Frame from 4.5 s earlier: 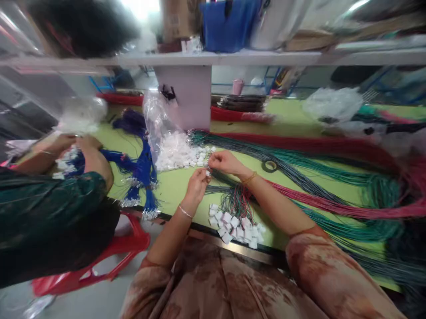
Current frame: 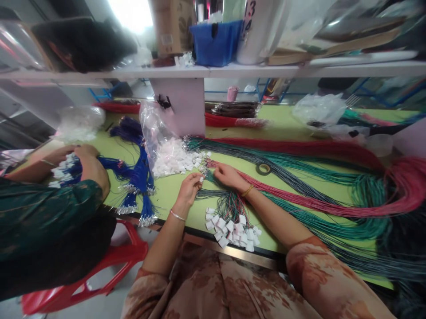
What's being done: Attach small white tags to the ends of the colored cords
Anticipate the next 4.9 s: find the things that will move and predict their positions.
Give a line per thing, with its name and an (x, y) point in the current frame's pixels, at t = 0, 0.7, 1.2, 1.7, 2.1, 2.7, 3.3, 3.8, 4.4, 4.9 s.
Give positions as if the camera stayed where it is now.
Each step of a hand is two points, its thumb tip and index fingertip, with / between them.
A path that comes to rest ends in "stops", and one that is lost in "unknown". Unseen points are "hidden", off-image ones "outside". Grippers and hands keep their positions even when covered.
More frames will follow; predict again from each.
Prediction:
small white tag: hidden hidden hidden hidden hidden hidden hidden hidden (187, 165) (187, 183)
left hand: (203, 177)/(201, 176) (201, 174)/(199, 175) (205, 176)/(203, 177) (207, 176)/(205, 177) (206, 176)/(203, 178) (204, 175)/(203, 177) (209, 176)/(206, 179) (231, 200)/(236, 197) (190, 165)/(187, 163) (187, 182)/(183, 182)
right hand: (215, 172)/(216, 175) (209, 176)/(213, 181) (208, 178)/(212, 183) (216, 165)/(218, 167) (221, 161)/(220, 163) (211, 178)/(214, 180) (212, 180)/(214, 183) (208, 192)/(207, 192) (210, 189)/(206, 187) (205, 186)/(205, 187)

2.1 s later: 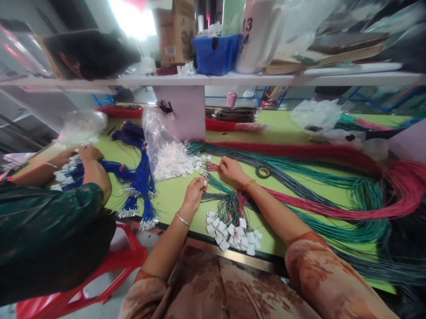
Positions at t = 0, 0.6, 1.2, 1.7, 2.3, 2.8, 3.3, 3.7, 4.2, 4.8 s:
small white tag: hidden hidden hidden hidden (188, 168) (188, 186) (198, 193) (197, 195) (199, 194) (202, 194)
left hand: (207, 180)/(204, 181) (205, 178)/(203, 180) (209, 179)/(207, 182) (232, 203)/(237, 200) (191, 168)/(189, 166) (188, 185)/(184, 185) (197, 191)/(196, 190) (197, 194)/(197, 192) (199, 193)/(198, 192) (201, 193)/(199, 191)
right hand: (222, 165)/(221, 167) (212, 181)/(215, 184) (213, 183)/(215, 186) (209, 195)/(208, 195) (210, 193)/(207, 190) (206, 189)/(206, 190) (203, 192)/(204, 193) (203, 196)/(206, 197) (202, 193)/(204, 197) (208, 186)/(209, 190)

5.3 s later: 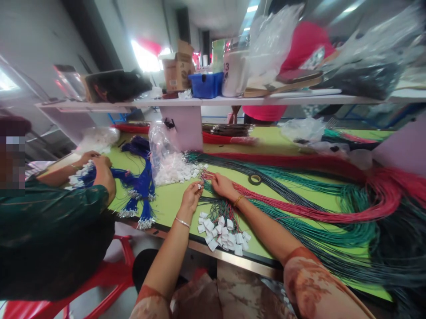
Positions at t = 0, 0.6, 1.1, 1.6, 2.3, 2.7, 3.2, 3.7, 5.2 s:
small white tag: (200, 186) (200, 187) (202, 187) (201, 188) (202, 189) (201, 188) (204, 188) hidden (206, 192)
right hand: (212, 179)/(213, 180) (206, 187)/(211, 191) (205, 187)/(210, 192) (205, 188)/(207, 193) (205, 193)/(206, 191) (205, 191)/(205, 190) (214, 179)/(214, 179) (201, 172)/(202, 174) (209, 189)/(212, 193)

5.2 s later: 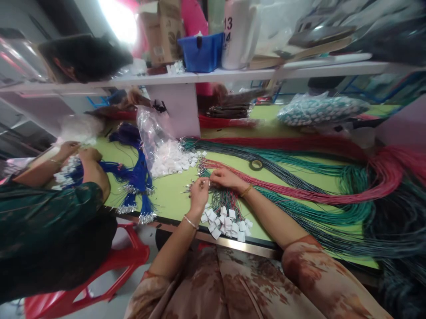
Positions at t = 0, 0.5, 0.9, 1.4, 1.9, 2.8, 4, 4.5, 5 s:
small white tag: hidden hidden hidden (190, 179) (193, 182) (199, 187) (195, 182) (198, 181) (202, 183)
left hand: (209, 181)/(210, 183) (199, 182)/(200, 181) (181, 170)/(181, 170) (189, 179)/(187, 175) (193, 181)/(192, 180) (201, 185)/(200, 185) (194, 179)/(193, 180) (199, 179)/(196, 179) (202, 179)/(200, 180)
right hand: (209, 179)/(213, 183) (209, 191)/(209, 192) (210, 191)/(211, 191) (196, 182)/(198, 184) (200, 184)/(203, 186) (206, 180)/(209, 184) (204, 181)/(208, 184) stops

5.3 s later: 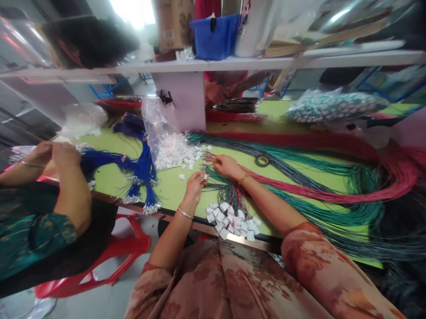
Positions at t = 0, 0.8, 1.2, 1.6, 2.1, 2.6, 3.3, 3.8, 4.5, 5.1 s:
small white tag: (182, 176) (182, 176) (182, 176) (182, 176) (182, 176) (183, 175) (184, 173) (191, 170) (200, 174) (205, 174)
left hand: (206, 173)/(205, 175) (204, 174)/(202, 175) (204, 173)/(203, 174) (208, 175)/(207, 176) (243, 212)/(249, 210) (185, 178)/(186, 181) (184, 171)/(184, 169) (190, 169)/(191, 169) (201, 171)/(200, 173) (206, 170)/(206, 172)
right hand: (214, 164)/(215, 166) (205, 162)/(205, 164) (212, 175)/(214, 178) (210, 178)/(213, 181) (208, 187)/(210, 185) (210, 183)/(209, 185) (204, 178)/(204, 179) (209, 176)/(208, 178) (206, 178)/(206, 178) (209, 176)/(212, 179)

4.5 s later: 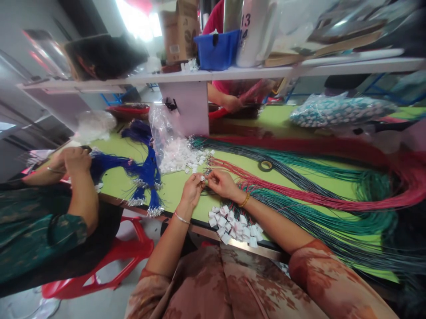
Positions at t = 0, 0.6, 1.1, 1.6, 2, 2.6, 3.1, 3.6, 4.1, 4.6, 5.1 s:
right hand: (208, 181)/(209, 182) (212, 180)/(215, 183) (216, 174)/(218, 176) (213, 169)/(213, 172) (214, 178)/(215, 180) (212, 179)/(216, 184) (216, 168)/(217, 170) (217, 159)/(218, 162) (214, 178)/(215, 178) (217, 181)/(217, 182) (213, 182)/(215, 183)

